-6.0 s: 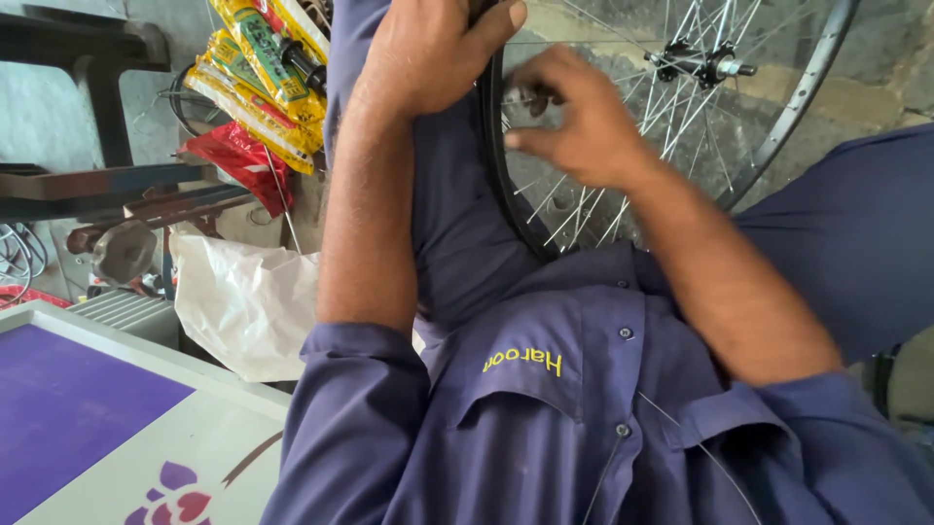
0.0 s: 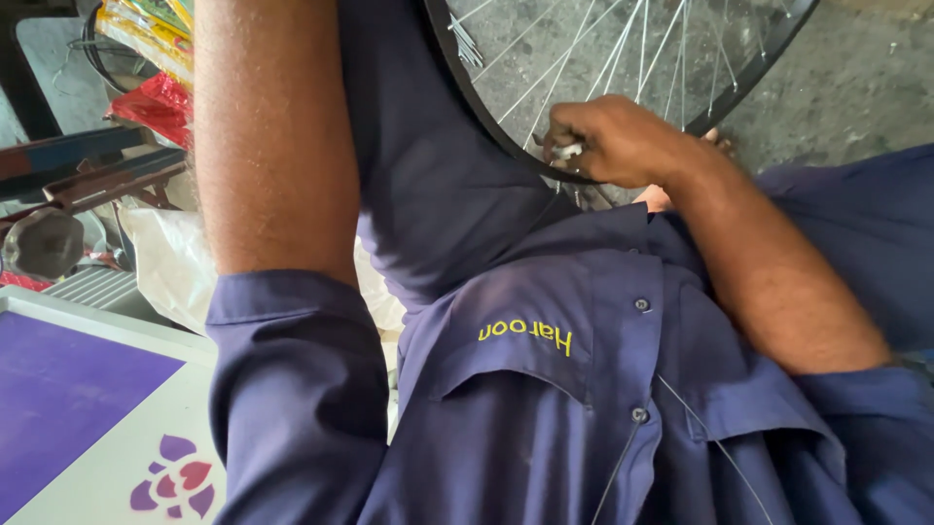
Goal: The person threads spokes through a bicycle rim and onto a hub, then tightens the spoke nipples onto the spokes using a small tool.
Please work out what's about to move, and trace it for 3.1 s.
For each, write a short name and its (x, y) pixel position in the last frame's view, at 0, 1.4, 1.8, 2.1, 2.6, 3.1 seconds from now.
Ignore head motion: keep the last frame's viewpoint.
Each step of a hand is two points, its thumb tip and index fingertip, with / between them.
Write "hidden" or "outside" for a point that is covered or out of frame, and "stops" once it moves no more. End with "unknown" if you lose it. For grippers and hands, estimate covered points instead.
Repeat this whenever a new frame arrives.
small round metal spoke wrench: (566, 152) (530, 43) (512, 39) (481, 44) (495, 65) (496, 70)
right hand: (567, 159)/(559, 142) (526, 78)/(528, 35) (514, 76)/(518, 38) (491, 51)/(482, 18) (490, 87)/(480, 29) (506, 99)/(499, 55)

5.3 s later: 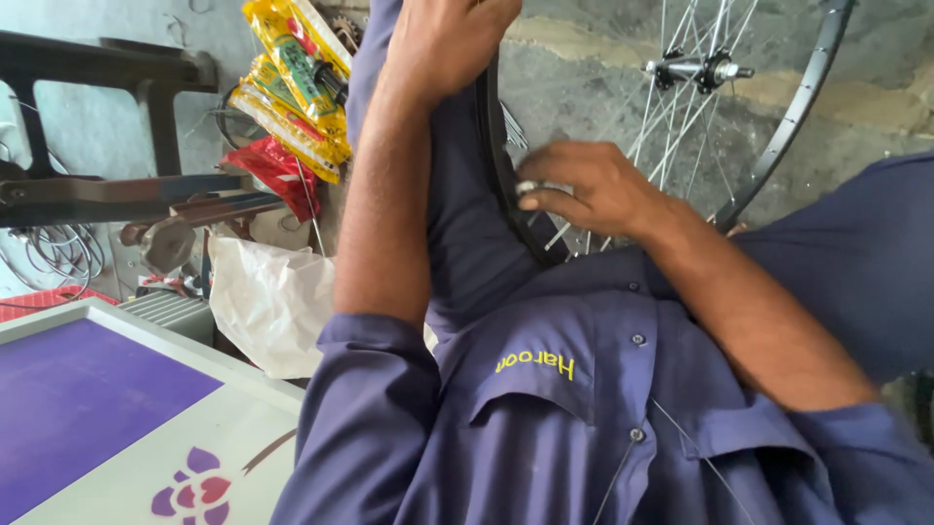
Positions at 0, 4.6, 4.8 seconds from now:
small round metal spoke wrench: (527, 187) (509, 92) (523, 126)
right hand: (527, 197)/(524, 175) (518, 106)/(520, 89) (517, 145)/(523, 106)

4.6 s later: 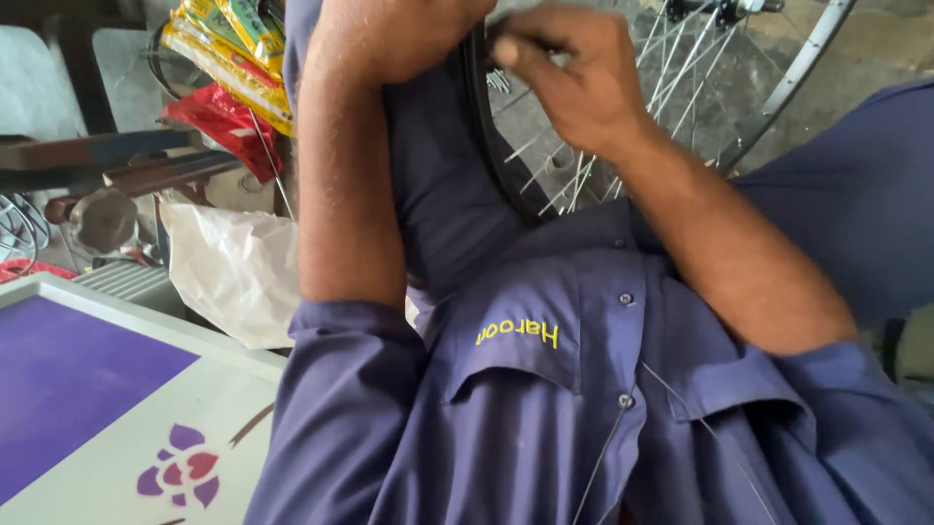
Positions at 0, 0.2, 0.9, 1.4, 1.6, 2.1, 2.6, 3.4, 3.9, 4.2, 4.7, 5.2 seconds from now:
small round metal spoke wrench: (498, 48) (511, 87) (514, 94) (509, 96) (512, 91) (513, 91) (510, 90) (507, 92) (530, 90) (516, 54) (512, 60) (507, 67)
right hand: (507, 64)/(509, 45) (504, 109)/(512, 65) (506, 123)/(515, 67) (508, 116)/(514, 78) (502, 118)/(513, 70) (511, 110)/(509, 73) (507, 109)/(527, 75) (512, 106)/(522, 83) (527, 112)/(542, 88) (521, 70)/(529, 44) (504, 98)/(509, 41) (500, 85)/(520, 53)

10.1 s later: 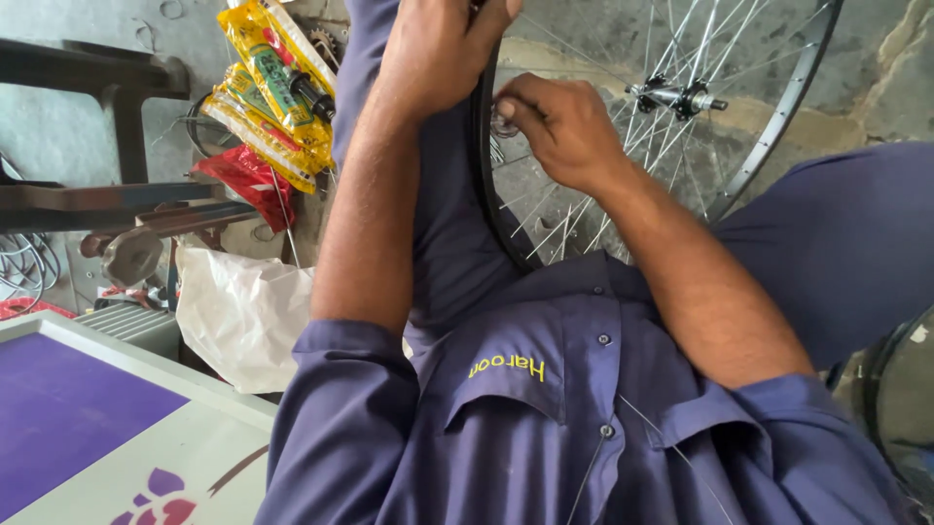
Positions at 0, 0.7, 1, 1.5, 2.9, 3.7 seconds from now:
small round metal spoke wrench: (502, 118) (507, 83) (514, 88) (519, 85) (521, 81) (514, 88)
left hand: (512, 7)/(488, 6) (484, 60)/(477, 39) (484, 66)/(489, 34) (492, 71)/(496, 38) (505, 52)/(494, 36) (502, 62)/(490, 43)
right hand: (501, 107)/(501, 99) (510, 76)/(510, 67) (495, 107)/(508, 69) (523, 115)/(530, 80) (529, 102)/(537, 71) (513, 107)/(538, 79)

